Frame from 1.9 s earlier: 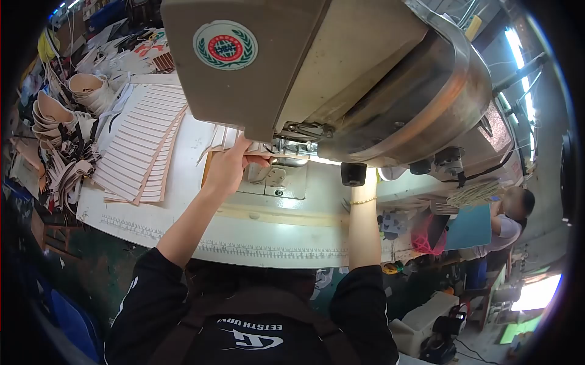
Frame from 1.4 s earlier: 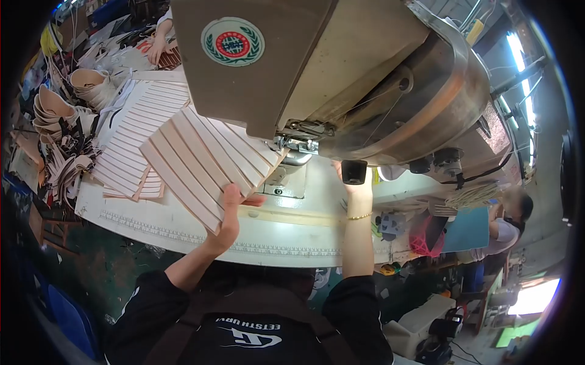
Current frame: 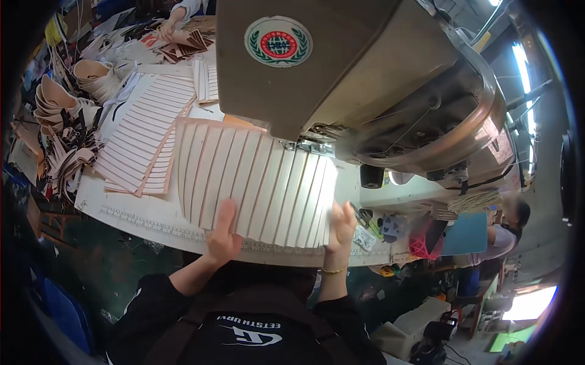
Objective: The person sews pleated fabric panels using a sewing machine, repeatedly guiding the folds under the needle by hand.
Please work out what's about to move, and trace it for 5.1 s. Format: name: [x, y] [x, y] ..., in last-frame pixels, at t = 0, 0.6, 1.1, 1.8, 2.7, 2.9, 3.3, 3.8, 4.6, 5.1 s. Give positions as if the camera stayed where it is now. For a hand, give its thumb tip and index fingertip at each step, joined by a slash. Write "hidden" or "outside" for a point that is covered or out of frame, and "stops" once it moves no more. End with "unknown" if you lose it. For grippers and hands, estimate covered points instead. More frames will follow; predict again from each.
cream pleated fabric panel with tan stripes: [256, 187] [282, 175] [278, 150] [262, 205] [294, 183] [291, 174] [287, 156] [257, 140] [249, 181] [266, 192]
left hand: [226, 201]/[230, 178] [246, 180]/[241, 156] [252, 134]/[252, 128] [247, 236]/[274, 255] [261, 197]/[270, 190] [268, 179]/[278, 180] [273, 144]/[280, 155] [237, 136]/[246, 136] [269, 222]/[270, 200] [238, 212]/[239, 191]
right hand: [332, 204]/[323, 196] [352, 192]/[349, 191] [360, 161]/[358, 155] [297, 249]/[295, 228] [371, 175]/[362, 168] [376, 161]/[368, 155] [383, 132]/[376, 128] [378, 144]/[371, 141] [293, 206]/[286, 195] [336, 204]/[330, 195]

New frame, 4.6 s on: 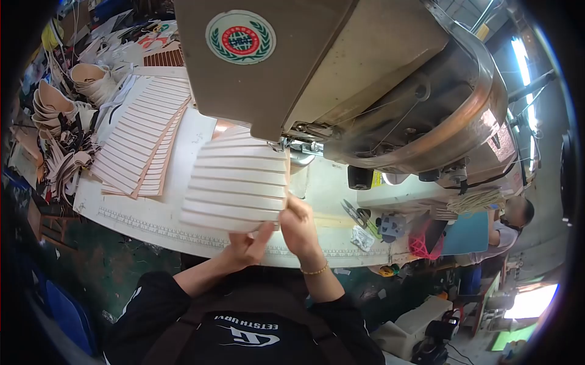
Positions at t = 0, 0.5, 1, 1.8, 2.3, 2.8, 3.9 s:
cream pleated fabric panel with tan stripes: [239, 182] [257, 193] [273, 179] [240, 137] [242, 157] [277, 203] [283, 170]
left hand: [259, 224]/[260, 202] [229, 214]/[230, 192] [235, 189]/[235, 166] [237, 151]/[254, 155] [236, 89]/[240, 86] [246, 230]/[247, 205] [261, 168]/[269, 176]
right hand: [285, 207]/[277, 196] [330, 204]/[324, 196] [335, 190]/[332, 184] [359, 146]/[350, 136] [349, 150]/[345, 143] [309, 237]/[318, 227] [344, 174]/[349, 166]

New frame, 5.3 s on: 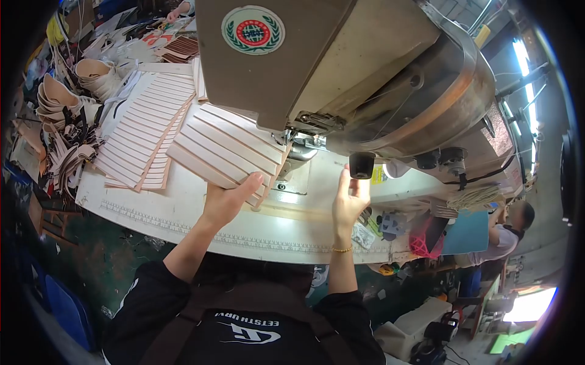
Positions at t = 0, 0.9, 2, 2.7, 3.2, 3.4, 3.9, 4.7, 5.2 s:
cream pleated fabric panel with tan stripes: [230, 149] [252, 184] [244, 130] [265, 219] [283, 213] [289, 216] [280, 191] [285, 184] [289, 166]
left hand: [256, 181]/[251, 156] [221, 211]/[215, 183] [216, 115]/[223, 109] [244, 265]/[244, 239] [240, 224]/[246, 201] [250, 226]/[256, 206] [244, 224]/[249, 210] [249, 208]/[253, 201] [256, 165]/[264, 174]
right hand: [342, 173]/[342, 173] [325, 207]/[323, 209] [349, 156]/[347, 147] [302, 258]/[292, 235] [342, 241]/[337, 222] [328, 251]/[320, 233] [336, 229]/[344, 213] [345, 217]/[352, 203] [349, 179]/[351, 172]

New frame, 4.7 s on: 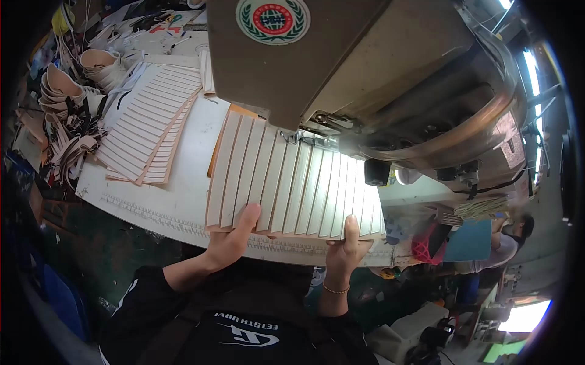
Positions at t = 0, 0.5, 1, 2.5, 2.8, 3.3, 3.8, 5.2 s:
cream pleated fabric panel with tan stripes: [292, 185] [298, 166] [293, 149] [272, 186] [268, 182] [277, 161] [260, 131] [285, 191]
left hand: [254, 209]/[259, 202] [263, 165]/[272, 173] [271, 128]/[281, 131] [227, 199]/[233, 169] [231, 205]/[226, 177] [241, 162]/[236, 139] [255, 115]/[258, 114] [257, 213]/[257, 191]
right hand: [352, 221]/[359, 206] [358, 182]/[360, 175] [357, 166]/[365, 155] [324, 186]/[327, 173] [330, 205]/[330, 199] [342, 174]/[340, 168] [354, 153]/[352, 146] [335, 223]/[341, 209]

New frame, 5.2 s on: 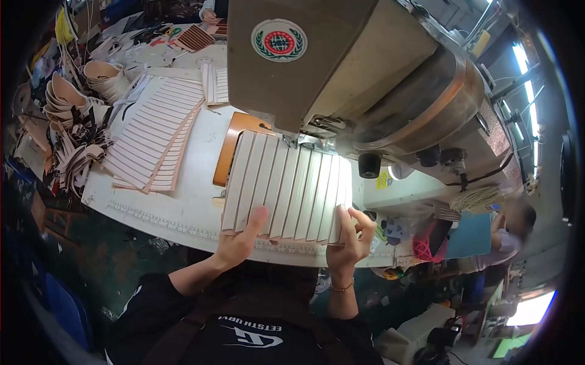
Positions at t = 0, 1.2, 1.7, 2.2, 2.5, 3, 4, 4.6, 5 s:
cream pleated fabric panel with tan stripes: [288, 192] [301, 154] [268, 147] [253, 142] [251, 145] [272, 188] [274, 148] [255, 155] [269, 192]
left hand: [262, 212]/[262, 193] [275, 133]/[280, 137] [262, 127]/[262, 115] [260, 144]/[257, 134] [248, 141]/[254, 138] [244, 204]/[248, 184] [258, 136]/[264, 133] [264, 92]/[264, 85] [247, 217]/[253, 189]
right hand: [336, 220]/[340, 207] [343, 159]/[346, 152] [342, 150]/[346, 144] [345, 158]/[350, 163] [341, 166]/[338, 164] [322, 196]/[321, 194] [337, 151]/[337, 144] [341, 158]/[339, 151] [269, 234]/[303, 208]

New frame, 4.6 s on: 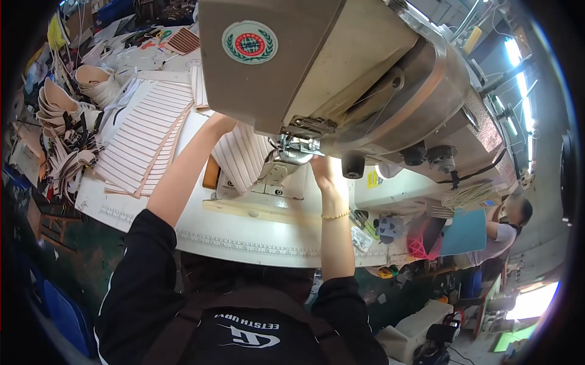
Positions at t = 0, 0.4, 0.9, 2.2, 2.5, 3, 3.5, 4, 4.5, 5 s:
cream pleated fabric panel with tan stripes: [242, 157] [255, 194] [279, 194] [293, 159] [275, 147] [243, 145] [241, 142] [248, 184] [242, 185] [257, 171]
left hand: [250, 94]/[251, 87] [234, 220]/[239, 191] [248, 218]/[259, 217] [264, 142]/[270, 150] [256, 122]/[265, 123] [247, 128]/[247, 120] [246, 133]/[245, 125] [260, 226]/[253, 194] [223, 211]/[222, 186] [234, 185]/[231, 164]
right hand: [329, 158]/[327, 151] [257, 236]/[289, 209] [324, 224]/[324, 213] [340, 170]/[340, 170] [337, 162]/[339, 158] [344, 166]/[351, 163] [353, 171]/[358, 169] [279, 191]/[273, 187] [296, 196]/[296, 202] [306, 206]/[306, 211]

